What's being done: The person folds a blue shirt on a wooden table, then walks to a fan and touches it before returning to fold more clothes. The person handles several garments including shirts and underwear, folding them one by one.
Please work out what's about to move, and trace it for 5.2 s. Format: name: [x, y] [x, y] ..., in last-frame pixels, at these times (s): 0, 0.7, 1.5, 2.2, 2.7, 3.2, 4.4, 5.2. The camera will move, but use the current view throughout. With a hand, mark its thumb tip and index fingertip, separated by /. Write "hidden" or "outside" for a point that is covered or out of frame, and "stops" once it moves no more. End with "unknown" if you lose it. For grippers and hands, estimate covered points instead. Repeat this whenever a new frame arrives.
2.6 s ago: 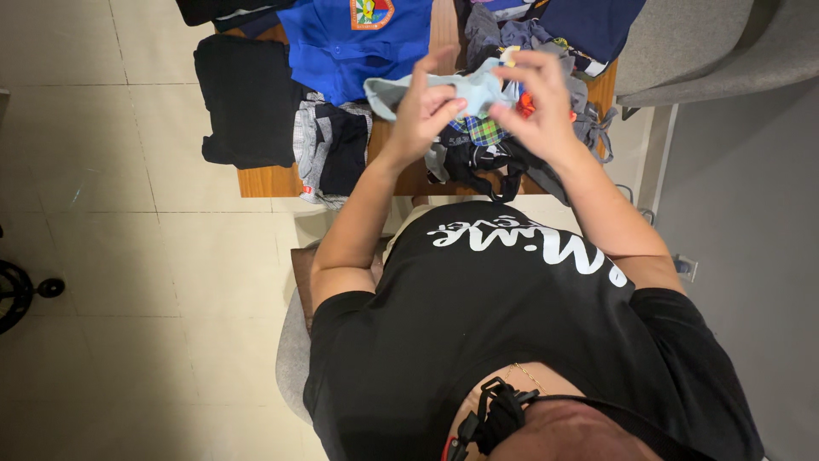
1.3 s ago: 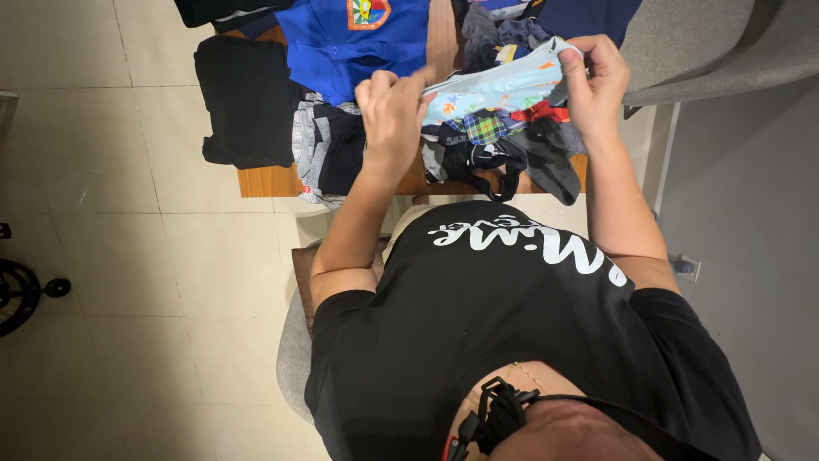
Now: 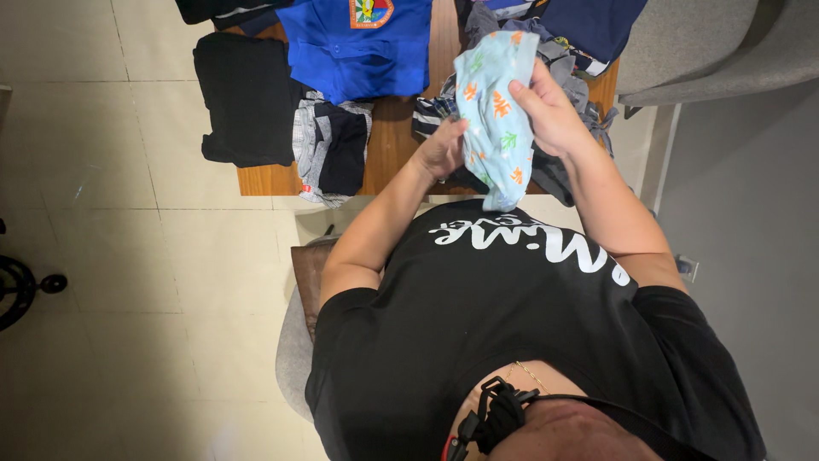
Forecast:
light blue patterned underwear: [496, 113] [519, 90] [512, 111] [604, 15] outside stops
blue underwear with red lettering: hidden hidden [533, 61] [533, 61] [533, 61] [526, 60] [492, 115] [476, 121]
left hand: [468, 119]/[490, 101] [462, 118]/[478, 103] [466, 109]/[469, 93] [456, 115]/[462, 106] [449, 122]/[454, 115] [450, 118]/[457, 111] [446, 98]/[453, 84] [454, 111]/[481, 104]
right hand: [514, 86]/[506, 60] [548, 102]/[546, 95] [547, 77]/[517, 76] [636, 1]/outside [601, 5]/outside [514, 102]/[508, 90] [536, 79]/[527, 75] [494, 107]/[501, 81]

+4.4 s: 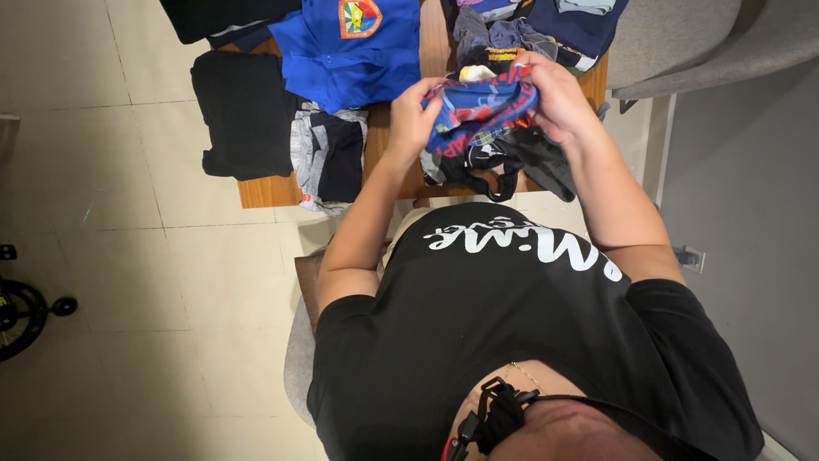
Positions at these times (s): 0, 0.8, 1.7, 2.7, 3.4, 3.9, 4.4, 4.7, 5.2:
blue underwear with red lettering: [481, 113] [467, 119] [481, 133] [478, 113] [505, 120] [515, 113] [492, 93] [488, 92] [465, 127]
left hand: [437, 100]/[444, 87] [445, 111]/[471, 104] [448, 158]/[435, 166] [461, 140]/[425, 127] [463, 168]/[452, 143] [449, 140]/[430, 130] [426, 94]/[422, 80] [453, 98]/[450, 78] [452, 102]/[449, 74]
right hand: [525, 76]/[515, 73] [486, 107]/[492, 81] [517, 147]/[551, 120] [517, 133]/[538, 122] [546, 96]/[560, 90] [573, 81]/[595, 63] [559, 78]/[566, 59] [530, 92]/[539, 61] [490, 97]/[495, 88]

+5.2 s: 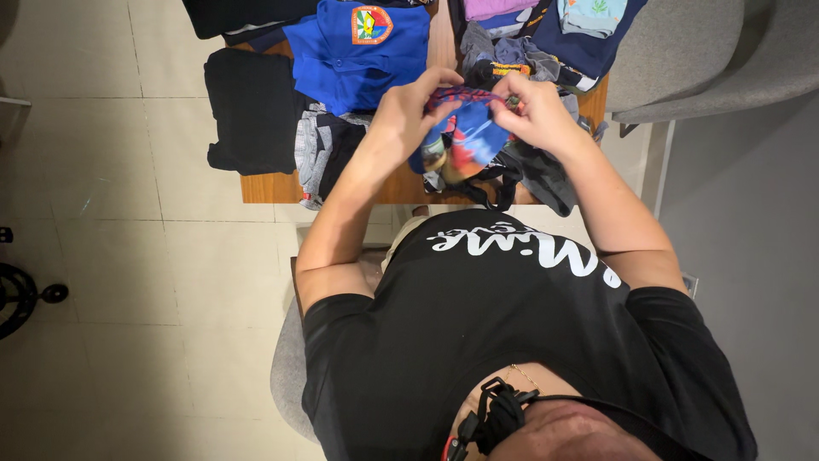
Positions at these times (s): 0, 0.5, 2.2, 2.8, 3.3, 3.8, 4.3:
blue underwear with red lettering: [466, 132] [488, 110] [539, 90] [573, 53] [606, 18] stops
small red-orange garment: [527, 127] [527, 127] [527, 127] [527, 127] [527, 127] [525, 120] [561, 108]
left hand: [455, 108]/[453, 80] [445, 92]/[451, 59] [496, 146]/[510, 113] [476, 130]/[474, 87] [475, 134]/[475, 93] [471, 128]/[471, 99] [472, 95]/[465, 83]
right hand: [492, 107]/[497, 98] [501, 91]/[507, 82] [566, 93]/[591, 35] outside [609, 34]/[639, 22] [518, 140]/[521, 105] [555, 125]/[564, 108]

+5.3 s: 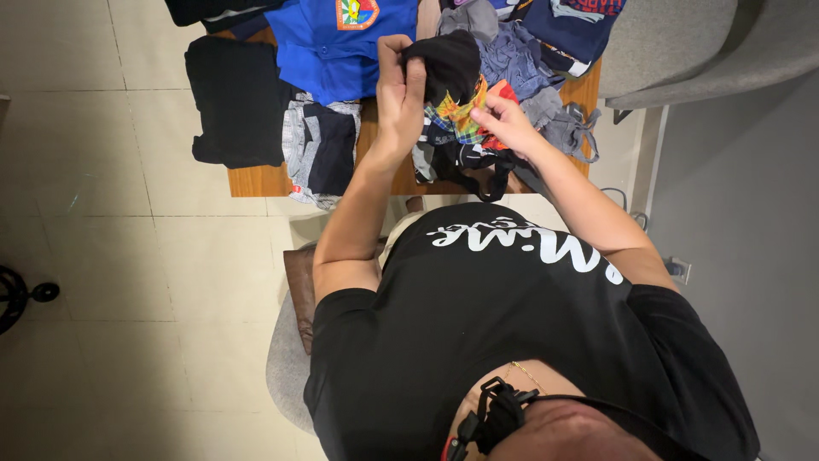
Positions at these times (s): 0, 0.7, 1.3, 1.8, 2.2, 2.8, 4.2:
black and yellow-orange patterned underwear: [454, 85] [475, 133] [488, 130] [492, 136] [493, 89] [482, 71] [466, 127]
left hand: [416, 58]/[412, 49] [456, 98]/[472, 96] [467, 113]/[472, 121] [487, 117]/[487, 123] [426, 92]/[407, 97] [397, 67]/[385, 58] [459, 133]/[457, 118]
right hand: [476, 114]/[470, 105] [489, 141]/[481, 134] [511, 104]/[516, 111] [507, 117]/[519, 109] [579, 71]/[600, 74] [573, 74]/[578, 66] [469, 142]/[473, 119]

